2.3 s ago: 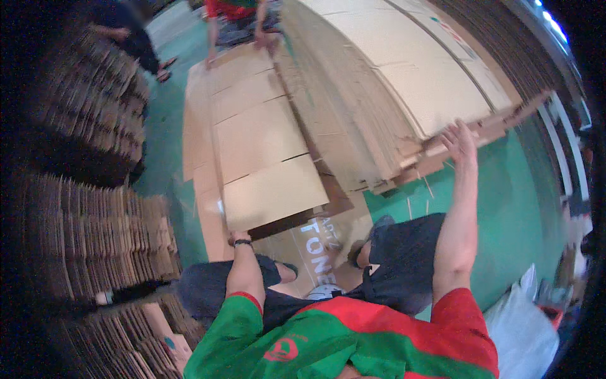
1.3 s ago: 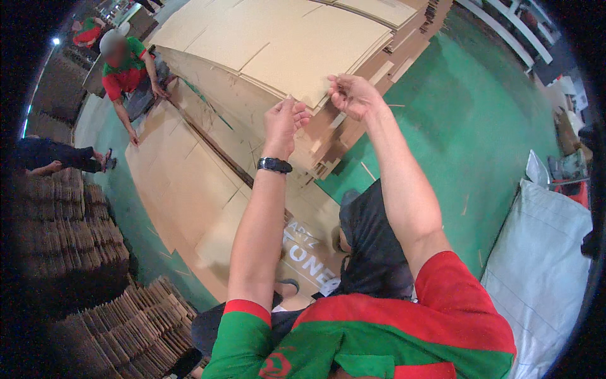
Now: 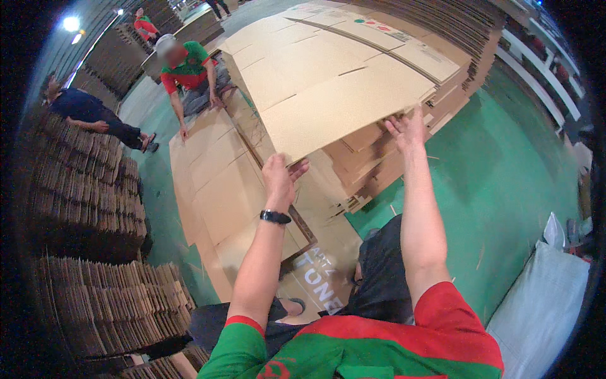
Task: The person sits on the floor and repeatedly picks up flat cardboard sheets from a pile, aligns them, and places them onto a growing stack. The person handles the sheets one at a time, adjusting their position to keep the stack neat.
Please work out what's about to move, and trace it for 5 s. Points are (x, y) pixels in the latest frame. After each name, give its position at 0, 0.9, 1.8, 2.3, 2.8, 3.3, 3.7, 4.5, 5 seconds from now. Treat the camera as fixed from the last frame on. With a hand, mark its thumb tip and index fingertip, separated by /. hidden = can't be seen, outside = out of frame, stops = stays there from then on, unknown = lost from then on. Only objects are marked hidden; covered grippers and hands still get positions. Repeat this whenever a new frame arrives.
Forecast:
flat slotted cardboard sheet: (308, 76) (259, 111) (228, 191) (238, 188) (238, 188) (238, 188) (238, 188) hidden hidden
flat slotted cardboard sheet: hidden hidden (296, 74) (329, 82) (333, 79) (331, 61) (303, 88) (220, 202) (233, 192)
flat slotted cardboard sheet: hidden hidden hidden hidden hidden hidden hidden (322, 75) (339, 86)
left hand: (283, 153)/(290, 153) (253, 225)/(257, 225) (250, 266)/(252, 263) (256, 237)/(255, 238) (353, 137)/(359, 141) (348, 111)/(352, 115) (291, 160)/(294, 159) (235, 274)/(238, 275) (248, 251)/(244, 254)
right hand: (414, 104)/(409, 109) (367, 124)/(366, 121) (305, 182)/(309, 169) (381, 127)/(380, 122) (387, 128)/(383, 128) (384, 105)/(378, 106) (406, 106)/(407, 109) (392, 104)/(398, 105) (389, 123)/(390, 126)

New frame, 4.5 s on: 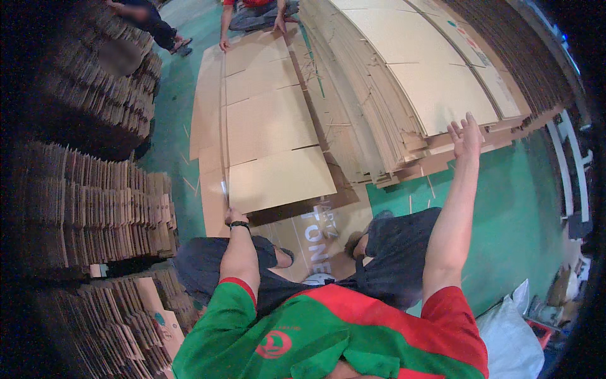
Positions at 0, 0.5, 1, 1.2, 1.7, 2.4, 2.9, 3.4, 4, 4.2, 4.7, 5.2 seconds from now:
flat slotted cardboard sheet: (270, 121) (308, 116) (308, 116) (308, 116) (308, 116) hidden hidden hidden hidden hidden hidden hidden
flat slotted cardboard sheet: (417, 52) (428, 70) (428, 61) (427, 54) (411, 58) (292, 77) (265, 121) (275, 116) (303, 125) (303, 125) (303, 125) hidden
flat slotted cardboard sheet: hidden hidden hidden hidden hidden (407, 56) (407, 56) (422, 73) (409, 59) (390, 57) (340, 63) (297, 80)
left hand: (231, 205)/(234, 206) (256, 185)/(249, 186) (389, 108)/(384, 111) (418, 101)/(413, 110) (347, 106)/(348, 105) (277, 160)/(278, 158) (261, 196)/(262, 196) (264, 197)/(260, 206) (366, 120)/(368, 121) (331, 121)/(329, 123) (280, 147)/(283, 148) (253, 164)/(256, 161)
right hand: (468, 113)/(467, 115) (454, 125)/(452, 129) (461, 113)/(456, 117) (454, 110)/(451, 115) (473, 117)/(465, 119) (444, 109)/(444, 111) (456, 112)/(463, 117) (457, 125)/(457, 131) (408, 120)/(403, 127) (426, 115)/(419, 119) (411, 119)/(409, 117) (446, 113)/(461, 116)

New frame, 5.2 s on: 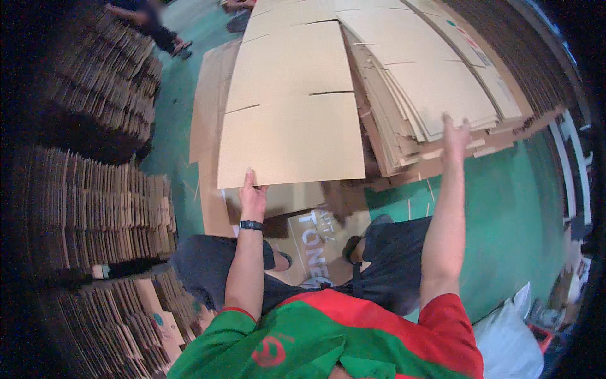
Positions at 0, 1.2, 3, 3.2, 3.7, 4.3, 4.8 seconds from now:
flat slotted cardboard sheet: (289, 85) (280, 120) (280, 120) (280, 120) hidden hidden hidden
flat slotted cardboard sheet: (415, 52) (431, 64) (363, 61) (321, 79) (263, 114) (263, 124) (271, 121)
flat slotted cardboard sheet: hidden hidden (452, 74) (452, 74) (452, 74) (421, 67) (414, 62)
left hand: (248, 170)/(251, 166) (286, 184)/(281, 183) (285, 125)/(287, 123) (237, 167)/(246, 159) (248, 187)/(247, 185) (244, 201)/(252, 202) (302, 166)/(299, 165)
right hand: (444, 115)/(459, 118) (457, 120)/(457, 122) (456, 118)/(471, 116) (415, 125)/(416, 130) (353, 148)/(357, 139) (445, 131)/(445, 132) (446, 123)/(450, 132)

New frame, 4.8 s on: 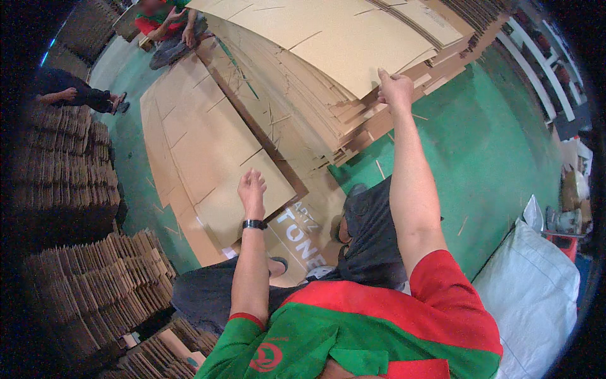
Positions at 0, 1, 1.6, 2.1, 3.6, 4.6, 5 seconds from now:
flat slotted cardboard sheet: (322, 27) (231, 78) (212, 142) (211, 141) (211, 141) hidden hidden
flat slotted cardboard sheet: hidden (331, 22) (331, 22) (334, 25) (238, 56) (201, 140) (213, 144)
left hand: (254, 172)/(252, 171) (244, 144)/(245, 142) (218, 235)/(218, 235) (242, 179)/(237, 176) (191, 156)/(192, 152) (224, 211)/(224, 208) (234, 219)/(237, 226)
right hand: (378, 73)/(387, 80) (327, 106)/(334, 111) (370, 85)/(375, 84) (372, 85)/(372, 87) (340, 81)/(336, 83) (274, 150)/(281, 131) (352, 94)/(360, 86)

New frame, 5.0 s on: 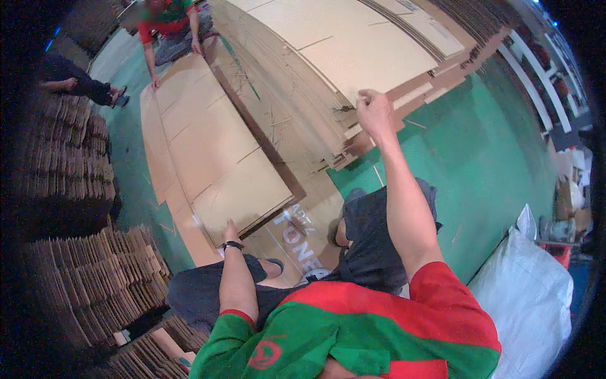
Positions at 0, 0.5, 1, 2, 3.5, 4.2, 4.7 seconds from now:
flat slotted cardboard sheet: (341, 36) (335, 31) (325, 29) (234, 66) (176, 184) stops
flat slotted cardboard sheet: hidden hidden hidden (354, 23) (309, 41) (267, 64) (209, 106)
left hand: (231, 219)/(233, 226) (265, 157)/(264, 153) (293, 109)/(299, 113) (200, 162)/(208, 162) (257, 164)/(263, 161) (228, 166)/(231, 158) (206, 210)/(207, 203)
right hand: (358, 100)/(365, 92) (355, 90)/(353, 100) (320, 89)/(322, 104) (356, 91)/(354, 86) (331, 110)/(329, 116) (377, 107)/(383, 102) (325, 122)/(328, 113)

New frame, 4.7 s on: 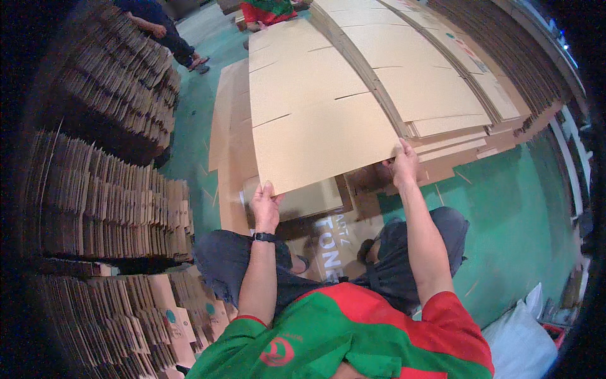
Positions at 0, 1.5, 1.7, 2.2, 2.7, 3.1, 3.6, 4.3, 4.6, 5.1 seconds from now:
flat slotted cardboard sheet: (308, 97) (292, 128) (292, 128) (292, 128) (292, 128) (292, 128) hidden hidden hidden hidden
flat slotted cardboard sheet: (407, 57) (407, 57) (412, 66) (402, 79) (378, 76) (336, 82) (281, 121) (290, 135) stops
left hand: (267, 183)/(270, 178) (298, 179)/(295, 175) (321, 158)/(320, 154) (351, 135)/(349, 136) (324, 139)/(325, 141) (267, 158)/(271, 158) (247, 202)/(249, 200) (255, 205)/(246, 208) (258, 205)/(249, 205) (273, 200)/(267, 198)
right hand: (395, 145)/(398, 140) (404, 115)/(398, 118) (401, 109)/(396, 113) (378, 143)/(375, 148) (460, 133)/(459, 134) (412, 128)/(410, 130) (355, 156)/(353, 155) (423, 137)/(433, 134) (419, 134)/(429, 132) (428, 117)/(427, 120)

